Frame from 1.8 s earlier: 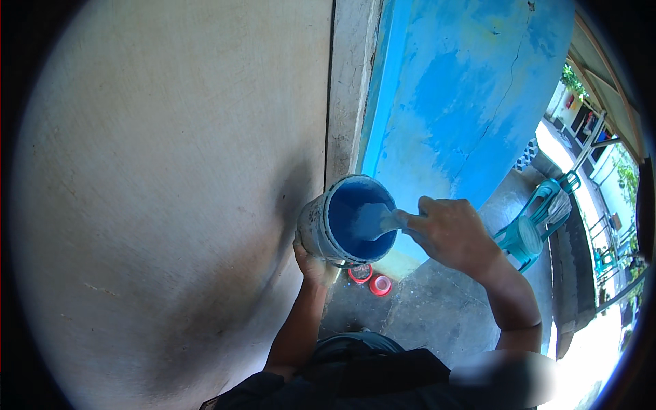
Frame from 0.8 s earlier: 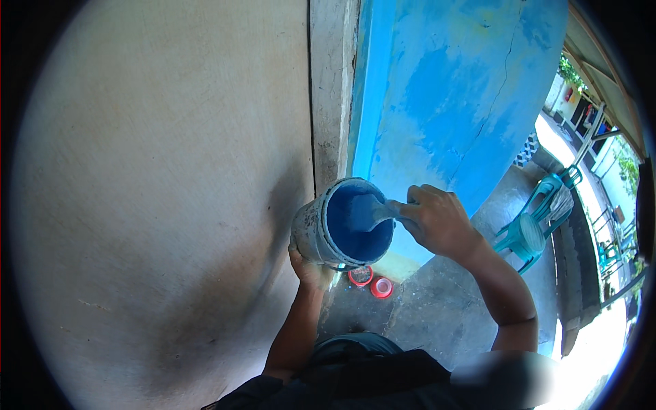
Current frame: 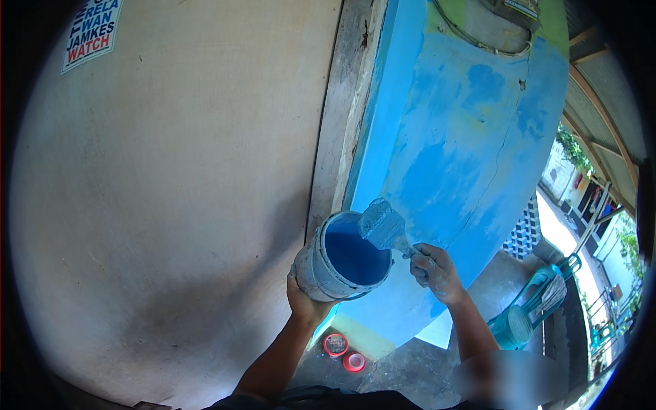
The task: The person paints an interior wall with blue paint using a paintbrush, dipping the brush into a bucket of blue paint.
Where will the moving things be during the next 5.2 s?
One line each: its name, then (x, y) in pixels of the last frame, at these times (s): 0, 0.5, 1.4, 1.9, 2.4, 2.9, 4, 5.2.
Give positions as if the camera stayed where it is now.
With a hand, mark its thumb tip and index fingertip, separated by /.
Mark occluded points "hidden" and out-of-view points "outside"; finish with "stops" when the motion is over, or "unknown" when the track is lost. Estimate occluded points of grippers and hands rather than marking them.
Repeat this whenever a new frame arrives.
paint-stained bucket of blue paint: (342, 258) (366, 215) (368, 219) (359, 228) (352, 229) (352, 233) (352, 234) (364, 227)
blue-coated paintbrush: (395, 236) (421, 135) (418, 101) (422, 127) (419, 141) (434, 125) (412, 175) (418, 126)
left hand: (291, 265)/(325, 248) (315, 230)/(346, 214) (318, 226)/(353, 216) (312, 235)/(346, 224) (306, 239)/(340, 226) (307, 241)/(338, 227) (309, 244)/(338, 231) (314, 231)/(351, 223)
right hand: (416, 252)/(412, 262) (437, 165)/(440, 146) (430, 126)/(431, 105) (432, 149)/(434, 130) (430, 167)/(428, 149) (444, 149)/(445, 130) (421, 192)/(423, 174) (433, 141)/(431, 129)

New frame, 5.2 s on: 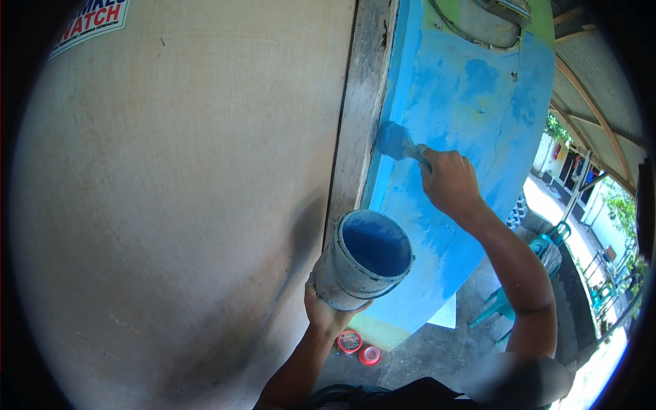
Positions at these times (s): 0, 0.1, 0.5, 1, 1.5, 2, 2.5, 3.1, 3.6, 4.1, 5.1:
paint-stained bucket of blue paint: (362, 259) (363, 258) (368, 262) (365, 260) (370, 262) (351, 287) (336, 311) (325, 333) (314, 342) (332, 329) (377, 331)
blue-coated paintbrush: (409, 149) (413, 127) (435, 37) (416, 127) outside (404, 204) (406, 197) (365, 283) (373, 249) (400, 281) (434, 323)
left hand: (312, 272)/(348, 255) (312, 270)/(348, 254) (312, 276)/(350, 256) (307, 277)/(345, 256) (307, 282)/(351, 257) (295, 299)/(331, 279) (286, 323)/(315, 304) (281, 340)/(302, 325) (279, 352)/(302, 338) (299, 349)/(323, 324) (329, 355)/(352, 326)
right hand: (427, 165)/(423, 150) (433, 143)/(430, 129) (451, 59)/(450, 48) (444, 142)/(440, 123) (468, 17)/(477, 11) (424, 217)/(418, 201) (418, 225)/(423, 200) (383, 303)/(378, 283) (392, 280)/(389, 258) (415, 298)/(415, 283) (452, 327)/(452, 316)

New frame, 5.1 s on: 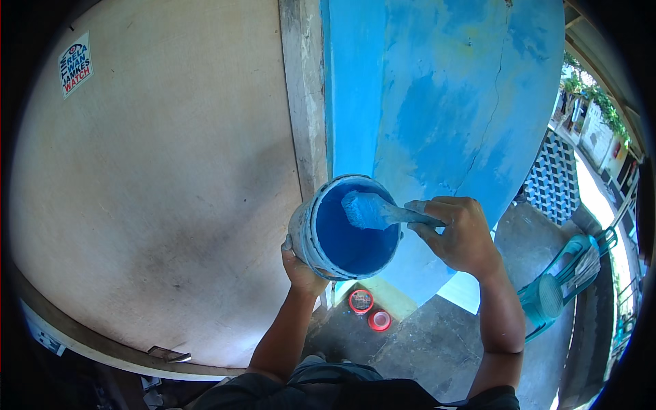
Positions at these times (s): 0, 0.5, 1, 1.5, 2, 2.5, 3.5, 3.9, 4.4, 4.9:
paint-stained bucket of blue paint: (345, 228) (323, 221) (319, 194) (319, 196) (311, 210) (308, 212) (305, 249) (294, 259) (331, 248) (370, 227)
blue-coated paintbrush: (390, 213) (347, 210) (385, 51) (361, 86) (356, 115) (376, 42) (362, 222) (348, 166) (383, 209) (420, 203)
left hand: (288, 235)/(320, 215) (270, 232)/(299, 213) (269, 221)/(290, 195) (275, 231)/(290, 203) (270, 240)/(288, 211) (273, 242)/(286, 216) (287, 272)/(291, 251) (293, 286)/(290, 265) (307, 268)/(314, 245) (330, 229)/(346, 215)
right hand: (416, 228)/(414, 210) (368, 220)/(365, 205) (411, 73)/(410, 61) (394, 92)/(376, 74) (382, 136)/(370, 119) (393, 70)/(384, 53) (370, 223)/(365, 217) (363, 190)/(358, 169) (397, 216)/(393, 213) (438, 208)/(434, 199)

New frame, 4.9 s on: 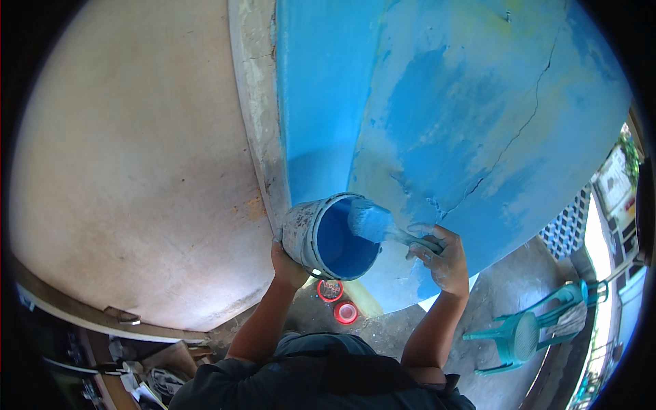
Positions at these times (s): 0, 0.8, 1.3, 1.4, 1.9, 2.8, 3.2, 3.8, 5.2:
paint-stained bucket of blue paint: (330, 237) (328, 240) (335, 256) (338, 259) (365, 244) (379, 220) (372, 224) (365, 224) (373, 243)
blue-coated paintbrush: (391, 232) (335, 245) (374, 276) (382, 279) (400, 250) (489, 143) (566, 65) (521, 156) (458, 242)
left hand: (282, 231)/(304, 217) (287, 222)/(314, 216) (292, 238)/(321, 235) (293, 239)/(324, 237) (318, 226)/(356, 229) (327, 209)/(362, 205) (321, 213)/(355, 211) (315, 213)/(347, 209) (323, 224)/(360, 226)
right hand: (412, 245)/(411, 231) (340, 245)/(347, 246) (400, 298)/(397, 286) (409, 300)/(403, 290) (437, 279)/(432, 267) (483, 179)/(480, 158) (574, 88)/(572, 66) (527, 182)/(528, 164) (455, 274)/(453, 257)

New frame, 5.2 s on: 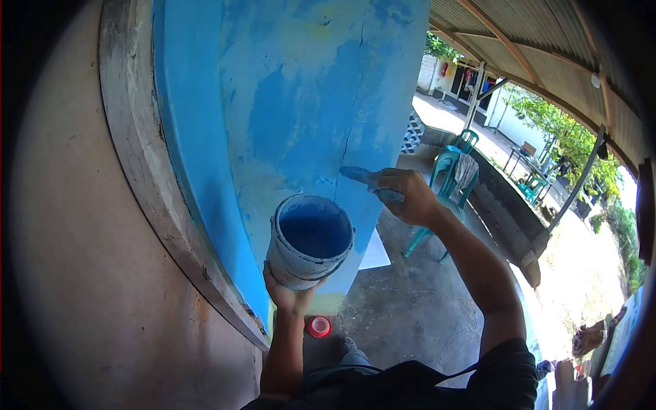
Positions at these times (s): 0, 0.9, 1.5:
paint-stained bucket of blue paint: (310, 241) (381, 266) (348, 268)
blue-coated paintbrush: (369, 180) (407, 254) (368, 261)
left hand: (266, 262)/(289, 240) (328, 265)/(355, 248) (301, 268)/(326, 252)
right hand: (384, 197)/(375, 190) (412, 261)/(414, 249) (366, 269)/(367, 258)

